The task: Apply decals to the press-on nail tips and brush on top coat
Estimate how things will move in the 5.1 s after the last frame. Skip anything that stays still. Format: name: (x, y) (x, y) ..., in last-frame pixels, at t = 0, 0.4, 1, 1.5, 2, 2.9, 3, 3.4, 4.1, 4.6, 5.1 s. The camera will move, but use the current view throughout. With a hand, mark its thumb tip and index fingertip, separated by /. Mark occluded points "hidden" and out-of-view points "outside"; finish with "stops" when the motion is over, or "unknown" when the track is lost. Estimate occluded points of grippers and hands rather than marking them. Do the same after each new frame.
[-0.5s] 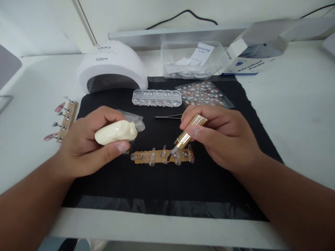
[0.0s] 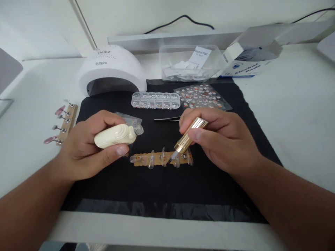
cream nail polish bottle: (117, 135) (118, 136) (118, 136) (119, 136) (118, 136) (126, 141) (127, 142) (132, 145) (133, 146) (132, 145) (122, 141)
gold polish cap with brush: (189, 136) (189, 136) (185, 137) (185, 139) (191, 130) (207, 117) (205, 116) (193, 122) (176, 137) (191, 130) (202, 123)
left hand: (130, 145)/(128, 133) (129, 144)/(127, 133) (130, 143)/(128, 135) (129, 144)/(128, 134) (129, 144)/(127, 135) (134, 148)/(133, 139) (135, 149)/(134, 141) (141, 154)/(139, 144) (146, 156)/(142, 147) (142, 155)/(140, 144) (128, 149)/(129, 141)
right hand: (180, 131)/(184, 138) (181, 130)/(184, 136) (180, 131)/(180, 137) (179, 131)/(181, 139) (183, 123)/(183, 130) (216, 107)/(199, 110) (214, 107)/(198, 108) (194, 117)/(184, 118) (171, 141)/(169, 132) (186, 129)/(186, 124) (193, 117)/(195, 122)

